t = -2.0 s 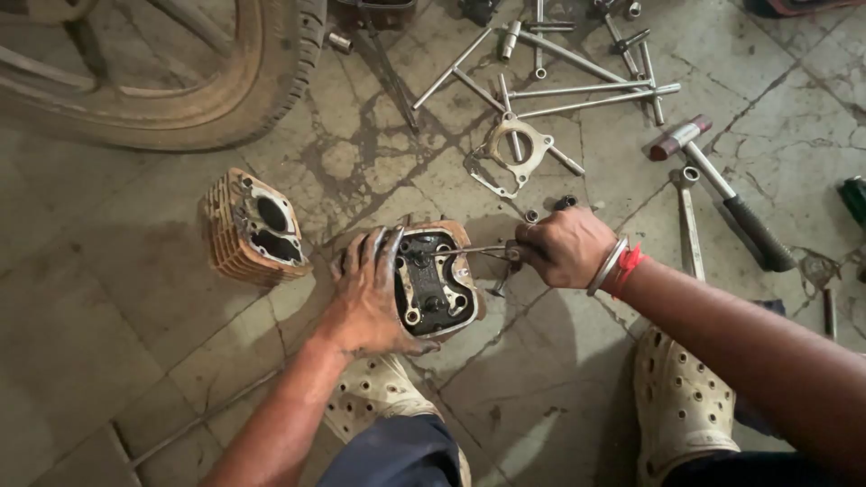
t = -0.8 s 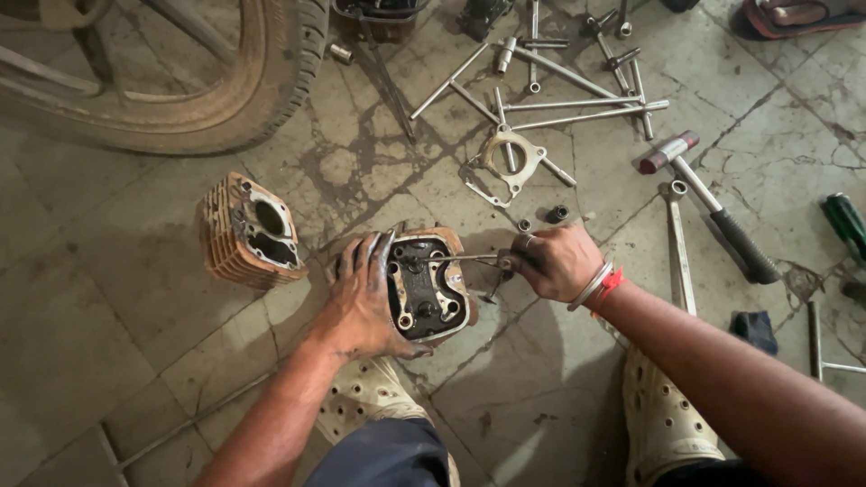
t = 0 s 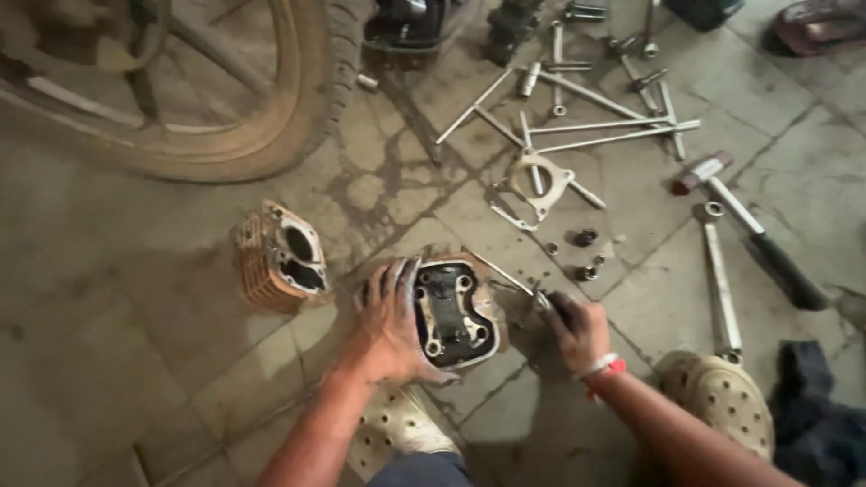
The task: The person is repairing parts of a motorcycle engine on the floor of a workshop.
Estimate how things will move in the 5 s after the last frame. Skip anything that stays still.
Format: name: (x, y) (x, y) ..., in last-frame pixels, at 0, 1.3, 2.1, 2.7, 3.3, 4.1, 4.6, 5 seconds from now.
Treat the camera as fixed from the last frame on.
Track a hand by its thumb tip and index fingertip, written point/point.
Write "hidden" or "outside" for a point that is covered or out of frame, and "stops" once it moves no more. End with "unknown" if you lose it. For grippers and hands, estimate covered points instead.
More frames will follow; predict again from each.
engine cylinder head: (452, 313) (449, 311) (455, 314) (451, 316) (443, 315) (444, 318) (440, 301) (437, 296)
green-handled screwdriver: (530, 292) (525, 286) (543, 299) (546, 294) (571, 268) (542, 317) (531, 201) (512, 308)
left hand: (449, 380)/(411, 256) (442, 388)/(404, 262) (467, 360)/(422, 257) (431, 291)/(439, 280) (510, 264)/(482, 221) (411, 283)/(394, 264) (382, 288)/(374, 280) (406, 264)/(396, 239)
right hand: (543, 306)/(542, 298) (544, 295)/(545, 287) (558, 309)/(557, 296) (558, 307)/(560, 309) (584, 286)/(579, 294) (501, 349)/(509, 333) (509, 241)/(521, 223) (473, 343)/(484, 328)

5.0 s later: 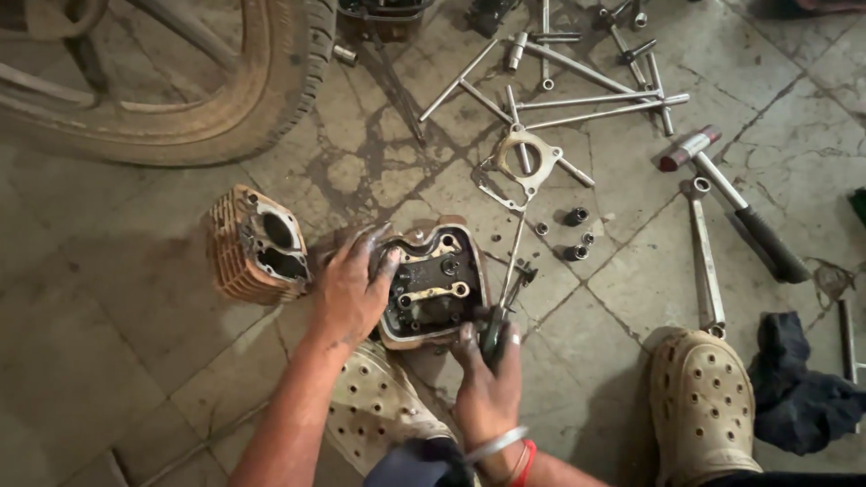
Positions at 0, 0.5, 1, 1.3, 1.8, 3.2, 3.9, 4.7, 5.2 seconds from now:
engine cylinder head: (429, 284) (429, 278) (451, 267) (453, 267) (442, 270) stops
green-handled screwdriver: (506, 294) (507, 205) (509, 168) (542, 200) (482, 319) (480, 310) (481, 314) (480, 309) (515, 293)
left hand: (395, 252)/(384, 225) (373, 282)/(354, 256) (409, 313)/(399, 304) (401, 285)/(378, 263) (404, 254)/(383, 223) (408, 258)/(388, 225) (408, 262)/(405, 233) (404, 264)/(390, 229) (424, 273)/(410, 239)
right hand: (467, 330)/(478, 314) (494, 249)/(499, 231) (505, 210)/(508, 197) (534, 236)/(535, 231) (493, 344)/(502, 341) (482, 329)/(495, 335) (485, 329)/(497, 343) (482, 326)/(490, 336) (525, 318)/(531, 322)

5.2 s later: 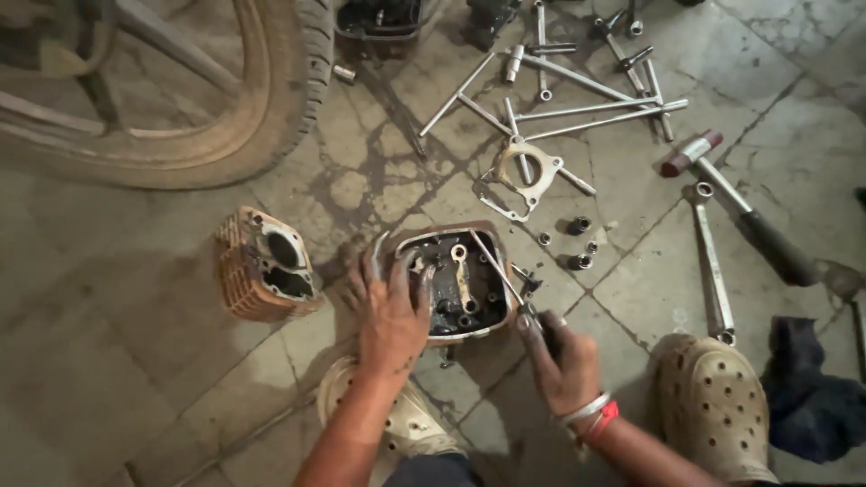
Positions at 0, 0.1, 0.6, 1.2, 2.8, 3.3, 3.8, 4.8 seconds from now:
engine cylinder head: (447, 283) (445, 280) (445, 281) (453, 276) (496, 290) stops
green-handled screwdriver: (517, 298) (523, 283) (527, 297) (528, 327) (540, 339) stops
locking pliers: hidden hidden hidden hidden hidden hidden outside (508, 221)
left hand: (426, 282)/(411, 249) (432, 273)/(413, 250) (444, 260)/(420, 227) (440, 256)/(425, 230) (322, 476)/(284, 456) (378, 372)/(341, 347) (429, 279)/(403, 235) (513, 260)/(462, 229)
right hand: (529, 322)/(534, 326) (532, 309)/(540, 319) (536, 317)/(541, 323) (541, 341)/(548, 348) unknown

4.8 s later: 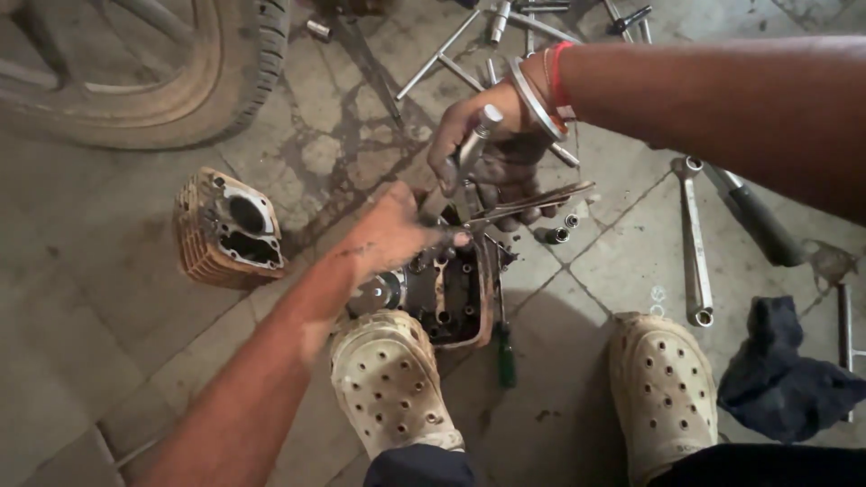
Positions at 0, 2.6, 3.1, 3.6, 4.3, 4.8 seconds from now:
locking pliers: (467, 200) (430, 168) (423, 173) (425, 176) (429, 181) (451, 182)
left hand: (468, 241)/(424, 207) (459, 199)/(429, 195) (453, 220)/(440, 205) (452, 224)/(445, 204) (462, 222)/(449, 186) (474, 227)/(459, 210)

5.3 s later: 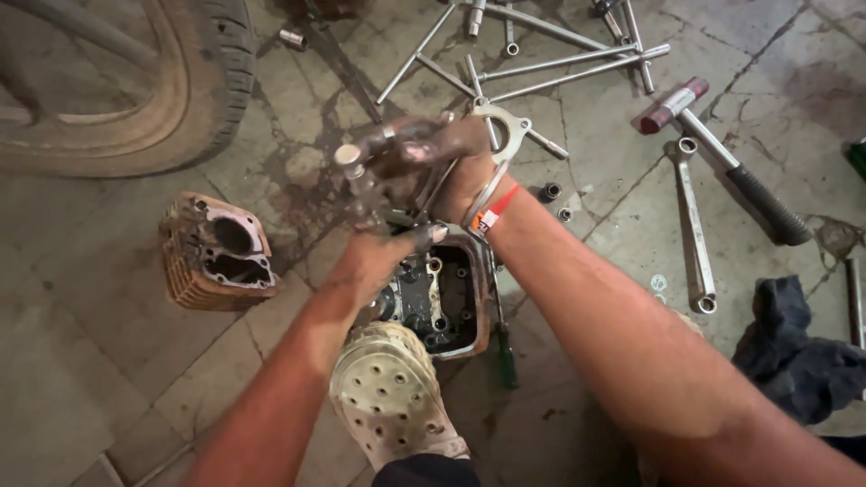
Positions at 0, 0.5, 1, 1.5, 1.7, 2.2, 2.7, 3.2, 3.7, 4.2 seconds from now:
locking pliers: (395, 196) (395, 197) (422, 184) (315, 117) (264, 111) (347, 137) (368, 192) (366, 189) (351, 190) (343, 198)
small valve stem seal: hidden hidden hidden hidden (462, 167) hidden hidden hidden hidden (457, 215)
left hand: (435, 235)/(426, 213) (429, 233)/(423, 223) (457, 229)/(451, 196) (373, 132)/(379, 131) (322, 112)/(317, 107) (363, 169)/(353, 187) (357, 211)/(333, 184) (360, 216)/(327, 172) (364, 212)/(336, 188) (474, 277)/(447, 224)
right hand: (417, 145)/(364, 143) (413, 145)/(374, 142) (452, 116)/(406, 130) (506, 106)/(465, 99) (476, 170)/(469, 155) (456, 242)/(452, 226) (458, 278)/(460, 263) (452, 275)/(455, 263) (465, 217)/(471, 200) (514, 180)/(515, 171)

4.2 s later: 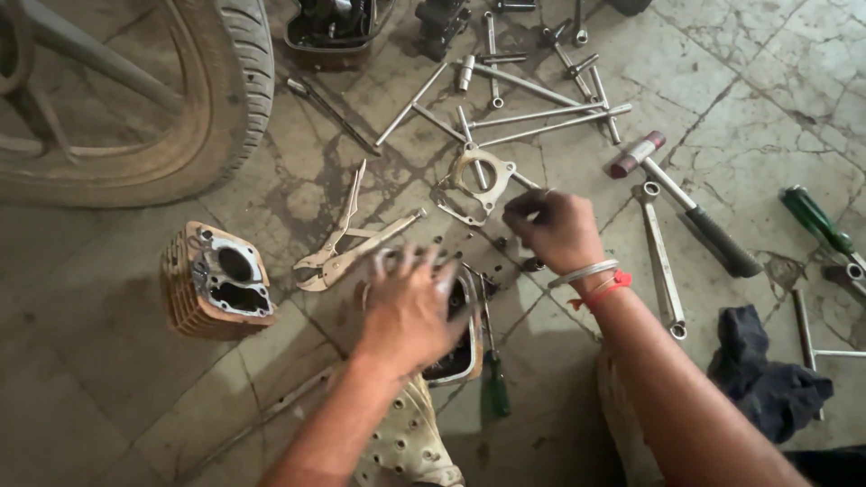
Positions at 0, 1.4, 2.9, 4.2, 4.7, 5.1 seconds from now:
engine cylinder head: (419, 325) (394, 311) stops
dark engine valve: hidden (491, 306) (491, 306) (506, 294) (505, 297) (498, 308)
left hand: (478, 307)/(450, 260) (458, 308)/(397, 245) (443, 280)/(390, 249) stops
right hand: (509, 220)/(508, 212) (483, 272)/(475, 263) (534, 266)/(543, 287) (501, 297)/(506, 289) (498, 300)/(501, 292) (493, 317)/(500, 302)

